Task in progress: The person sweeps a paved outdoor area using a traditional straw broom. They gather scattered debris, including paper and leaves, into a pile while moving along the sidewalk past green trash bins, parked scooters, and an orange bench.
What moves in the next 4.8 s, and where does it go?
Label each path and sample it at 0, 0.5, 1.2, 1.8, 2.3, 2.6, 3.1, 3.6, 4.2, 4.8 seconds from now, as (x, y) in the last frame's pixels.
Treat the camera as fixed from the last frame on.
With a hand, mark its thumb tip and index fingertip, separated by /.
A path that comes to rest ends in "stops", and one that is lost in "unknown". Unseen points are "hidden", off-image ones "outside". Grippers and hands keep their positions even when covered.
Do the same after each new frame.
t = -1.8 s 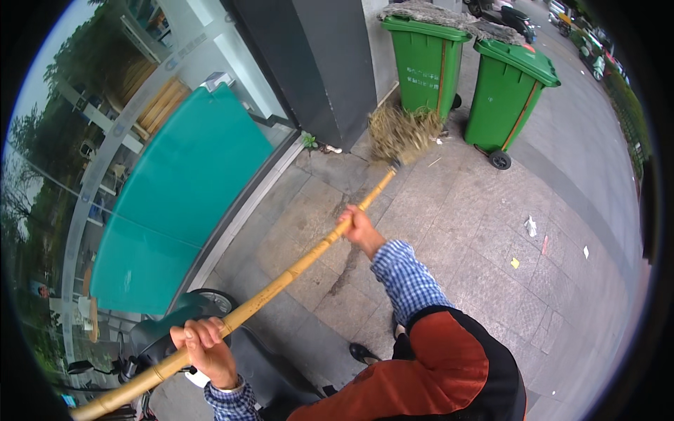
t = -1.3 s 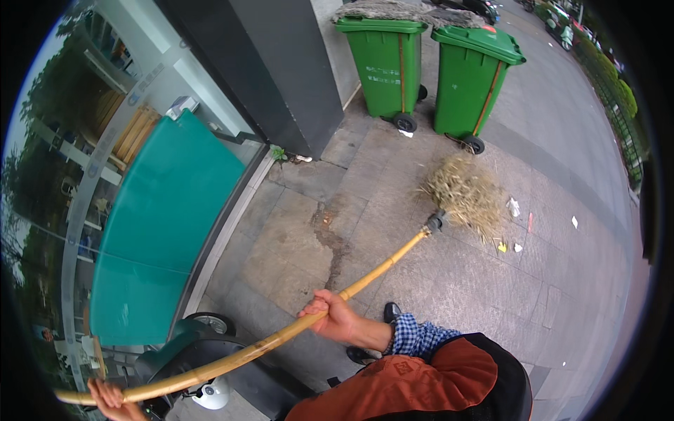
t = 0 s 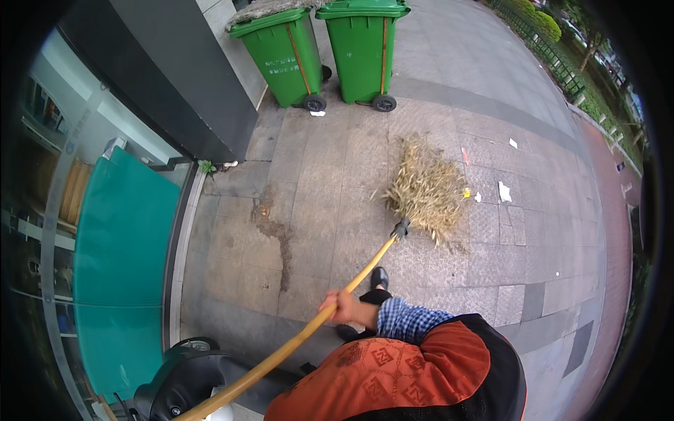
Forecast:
straw broom with bamboo handle: (366, 270) (431, 173) (488, 118) (521, 143) (499, 69) (524, 86) (579, 176) (588, 135) (607, 92) (611, 160)
small yellow scrap: (467, 194) (475, 95) stops
crumpled white paper: (504, 192) (530, 135) (539, 119) (543, 112) (527, 60) (449, 74) stops
left hand: outside (70, 291)/(90, 318) (222, 59)/(225, 75) (426, 5)/(424, 14) outside outside/(429, 5) (555, 84)/(550, 85) (566, 42)/(564, 47) (605, 73)/(602, 74) (610, 182)/(609, 182)
right hand: (331, 287)/(335, 293) (362, 199)/(369, 207) (436, 120)/(440, 132) (475, 147)/(477, 151) (459, 63)/(462, 69) (491, 80)/(493, 86) (553, 193)/(554, 194) (561, 125)/(562, 128) (603, 129)/(602, 130) unknown

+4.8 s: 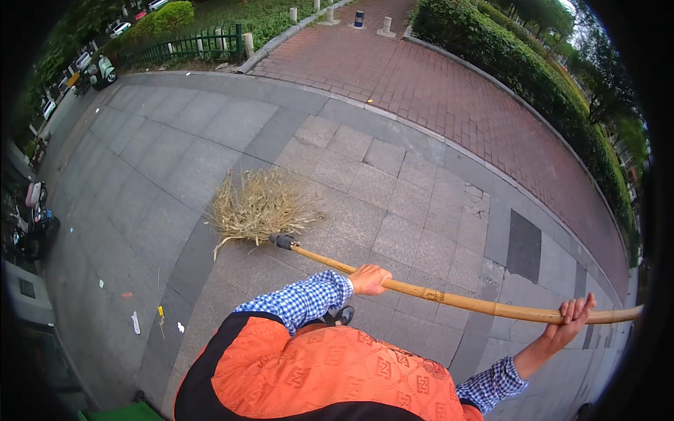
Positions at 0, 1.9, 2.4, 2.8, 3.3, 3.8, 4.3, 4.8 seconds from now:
straw broom with bamboo handle: (342, 267) (395, 55) (456, 55) (466, 70) (419, 31) (423, 32) (485, 50) (472, 43)
left hand: (385, 286)/(381, 283) (407, 79)/(405, 78) (473, 68)/(473, 68) (483, 78)/(483, 78) (425, 54)/(424, 53) (439, 41)/(439, 40) (494, 62)/(495, 62) (488, 58)/(488, 58)
right hand: (592, 303)/(592, 292) (500, 64)/(497, 63) (552, 63)/(548, 64) unknown

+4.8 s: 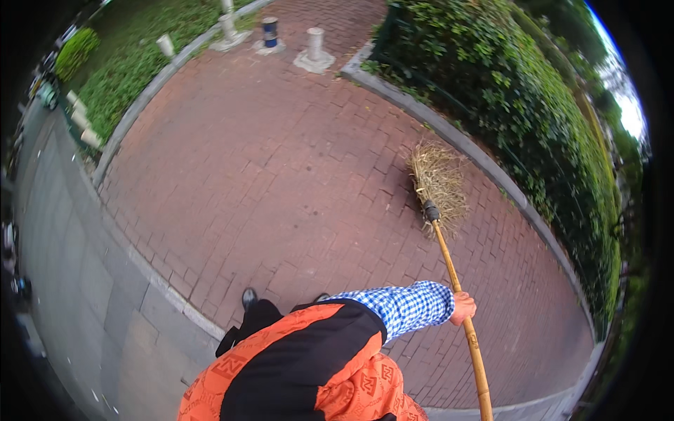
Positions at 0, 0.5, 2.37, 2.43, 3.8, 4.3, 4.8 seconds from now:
straw broom with bamboo handle: (449, 263) (210, 222) (83, 175) (81, 180) (54, 216) (45, 204) (43, 215)
left hand: (462, 321)/(463, 317) (262, 239)/(256, 233) (120, 150)/(117, 151) (116, 150)/(114, 150) (77, 199)/(77, 199) (54, 172)/(52, 172) (60, 198)/(59, 198)

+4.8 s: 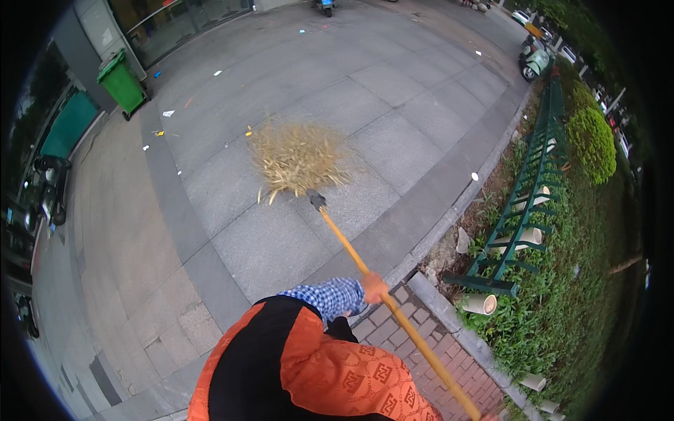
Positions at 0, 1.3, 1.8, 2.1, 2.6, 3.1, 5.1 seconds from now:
straw broom with bamboo handle: (353, 253) (489, 163) (446, 80) (473, 79) (492, 86) (467, 50) (509, 37)
round white scrap: (474, 176) (491, 111) (327, 73) (284, 72) stops
left hand: (382, 299)/(381, 294) (495, 212)/(494, 209) (445, 115)/(444, 113) (489, 109)/(489, 107) (504, 114)/(502, 113) (469, 72)/(468, 72) (515, 48)/(516, 47)
right hand: outside (626, 293)/(617, 294) (569, 158)/(567, 159) (599, 146)/(594, 147) (596, 112)/(593, 113) (552, 89)/(551, 88) (556, 53)/(554, 53)

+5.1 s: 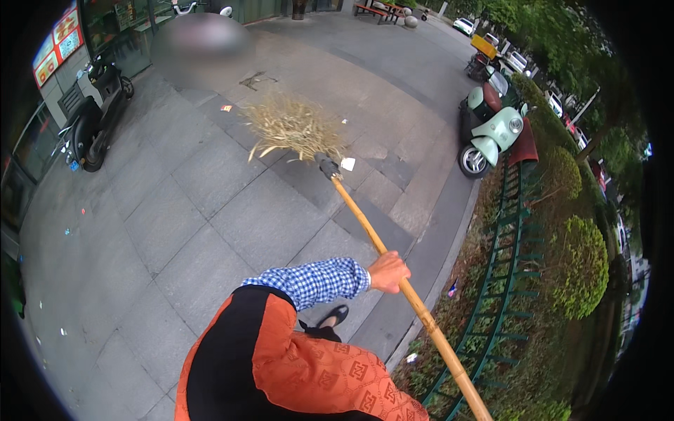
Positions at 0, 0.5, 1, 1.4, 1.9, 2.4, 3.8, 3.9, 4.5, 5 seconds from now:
straw broom with bamboo handle: (372, 234) (442, 186) (331, 155) (296, 120) (395, 102) (350, 86) (245, 124) (217, 123) (142, 94) (98, 57)
square white paper: (348, 163) (348, 163) (266, 124) (190, 191) (190, 191) (190, 191) hidden hidden (92, 201) (77, 203)
left hand: (394, 286)/(398, 280) (466, 232)/(464, 228) (367, 190)/(367, 188) (338, 144)/(337, 140) (431, 134)/(431, 132) (383, 113)/(384, 111) (300, 105)/(297, 106) (258, 118)/(256, 118) (173, 72)/(171, 72) (102, 47)/(103, 53)

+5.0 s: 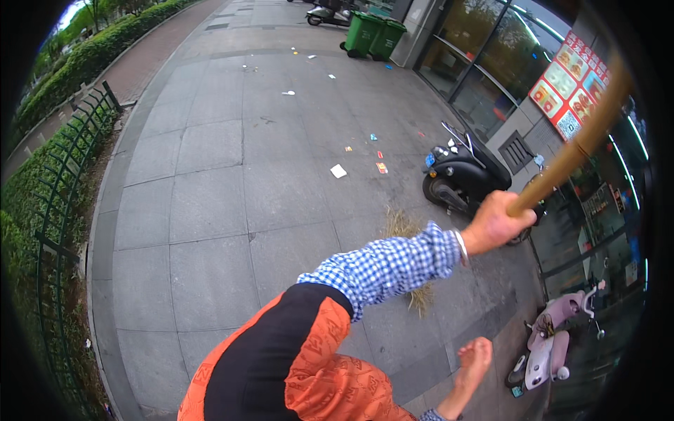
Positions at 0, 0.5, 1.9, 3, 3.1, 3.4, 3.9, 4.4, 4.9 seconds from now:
straw broom with bamboo handle: (505, 213) (353, 244) (393, 201) (386, 229) (389, 227) (389, 220) (351, 198) (329, 215) (355, 134)
square white paper: (338, 171) (338, 171) (338, 171) (338, 171) (338, 171) (338, 171) (376, 115) (364, 115) (386, 66)
left hand: (530, 221)/(514, 227) (163, 244)/(170, 267) (340, 178)/(325, 198) (212, 208)/(214, 224) (298, 183)/(299, 198) (335, 183)/(334, 198) (127, 406)/(153, 417) outside (301, 145)/(296, 155)
right hand: (478, 342)/(477, 342) (360, 243)/(352, 249) (382, 220)/(383, 223) (390, 242)/(396, 251) (416, 235)/(420, 241) (401, 225)/(407, 229) (313, 233)/(322, 240) (294, 256)/(304, 259) (346, 149)/(351, 153)

